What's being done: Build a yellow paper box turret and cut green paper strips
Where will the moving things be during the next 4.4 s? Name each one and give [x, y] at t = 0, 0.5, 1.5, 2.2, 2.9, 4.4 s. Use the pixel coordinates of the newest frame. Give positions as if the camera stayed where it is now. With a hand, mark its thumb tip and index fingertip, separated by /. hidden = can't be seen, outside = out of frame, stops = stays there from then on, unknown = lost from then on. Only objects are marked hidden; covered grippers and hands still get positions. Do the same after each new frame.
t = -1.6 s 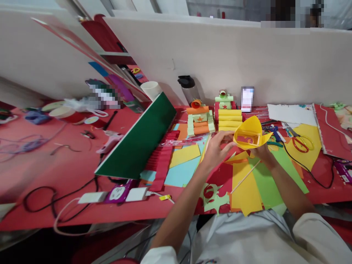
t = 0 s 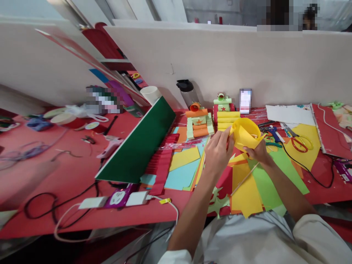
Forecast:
folded yellow paper box: [246, 136] [241, 132] [238, 127] [240, 132] [245, 135] [249, 108]
left hand: [232, 136]/[234, 128] [240, 139]/[224, 114] [241, 145]/[254, 142] [232, 145]/[236, 140] [228, 137]/[220, 128] [236, 112]/[231, 100]
right hand: [241, 147]/[245, 136] [241, 147]/[243, 132] [243, 146]/[242, 127] [241, 145]/[244, 134] [242, 147]/[249, 131] [246, 123]/[254, 111]

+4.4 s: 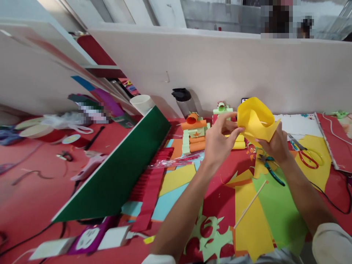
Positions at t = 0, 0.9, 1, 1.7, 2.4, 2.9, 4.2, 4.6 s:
folded yellow paper box: [257, 122] [264, 128] [268, 126] [258, 131] [258, 124] [254, 124] stops
left hand: [242, 127]/[236, 114] [255, 138]/[247, 132] [256, 139]/[247, 131] [246, 134]/[242, 136] [247, 139]/[251, 135] [250, 136]/[255, 135] [249, 135]/[251, 134] [249, 134]/[250, 134]

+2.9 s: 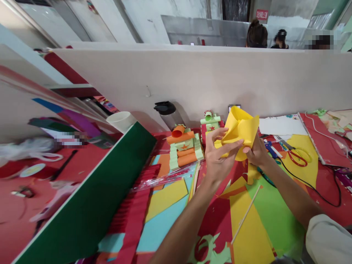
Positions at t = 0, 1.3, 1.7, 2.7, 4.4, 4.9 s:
folded yellow paper box: [240, 131] [237, 132] [237, 131] [247, 130] [240, 143] [242, 141]
left hand: [237, 143]/[242, 142] [236, 142]/[238, 142] [235, 142]/[237, 141] [229, 146]/[240, 136] [230, 165]/[219, 151] [231, 161]/[229, 147]
right hand: [243, 151]/[240, 129] [238, 147]/[238, 132] [240, 147]/[240, 133] [245, 148]/[248, 129] unknown

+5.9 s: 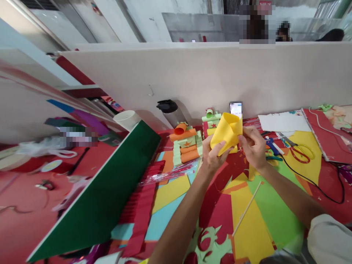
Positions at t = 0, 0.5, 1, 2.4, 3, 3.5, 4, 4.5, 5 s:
folded yellow paper box: [227, 133] [228, 135] [228, 135] [232, 137] [233, 136] [233, 136] [228, 138] [228, 143] [232, 146]
left hand: [229, 147]/[222, 143] [228, 147]/[225, 146] [229, 149]/[224, 144] [234, 149]/[233, 142] [235, 149]/[233, 137] [234, 149]/[234, 137] [231, 147]/[223, 132] [229, 149]/[227, 135] [235, 157]/[235, 141]
right hand: [239, 136]/[234, 128] [232, 139]/[229, 136] [238, 137]/[234, 137] [237, 134]/[241, 130] [238, 136]/[242, 132] [240, 137]/[240, 137] [238, 135]/[235, 131] [239, 136]/[232, 135] [234, 142]/[234, 138]

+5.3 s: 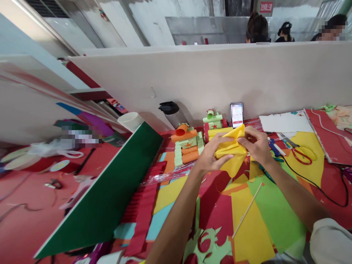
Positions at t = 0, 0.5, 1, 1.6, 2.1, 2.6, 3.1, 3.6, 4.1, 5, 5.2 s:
folded yellow paper box: [232, 147] [233, 147] [234, 150] [234, 153] [234, 153] [234, 150] [237, 150] [237, 150] [228, 138] [233, 138] [230, 144]
left hand: [234, 156]/[233, 141] [235, 157]/[234, 142] [236, 156]/[236, 141] [237, 159]/[236, 141] [237, 160]/[236, 141] [238, 159]/[235, 134] [240, 161]/[237, 133] [240, 160]/[236, 131] [232, 153]/[217, 122] [221, 145]/[228, 125] [214, 147]/[227, 135]
right hand: [235, 139]/[236, 138] [240, 134]/[240, 139] [234, 140]/[236, 138] [236, 149]/[237, 138] [236, 143]/[237, 137] [237, 137]/[237, 130] [238, 135]/[244, 139] [237, 137]/[240, 130] [229, 152]/[232, 124] [235, 150]/[234, 129] [234, 154]/[231, 132]

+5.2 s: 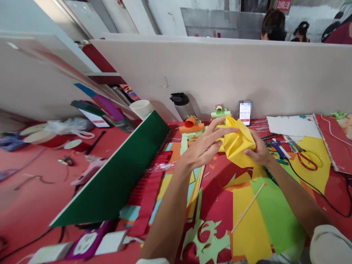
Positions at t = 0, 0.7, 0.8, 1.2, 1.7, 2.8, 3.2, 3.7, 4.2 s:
folded yellow paper box: [238, 142] [235, 149] [235, 149] [235, 151] [234, 152] [238, 150] [239, 148] [239, 148] [242, 148]
left hand: [224, 142]/[238, 132] [216, 149]/[211, 148] [216, 151]/[215, 147] [219, 154]/[224, 156] [219, 154]/[220, 156] [215, 154]/[225, 156] [215, 146]/[218, 136] [212, 142]/[216, 148] [225, 153]/[232, 156]
right hand: [241, 151]/[240, 129] [240, 157]/[234, 137] [241, 156]/[235, 136] [240, 158]/[233, 137] [238, 160]/[232, 137] [245, 154]/[235, 137] [249, 151]/[238, 137] [248, 148]/[238, 134] [247, 148]/[237, 135]

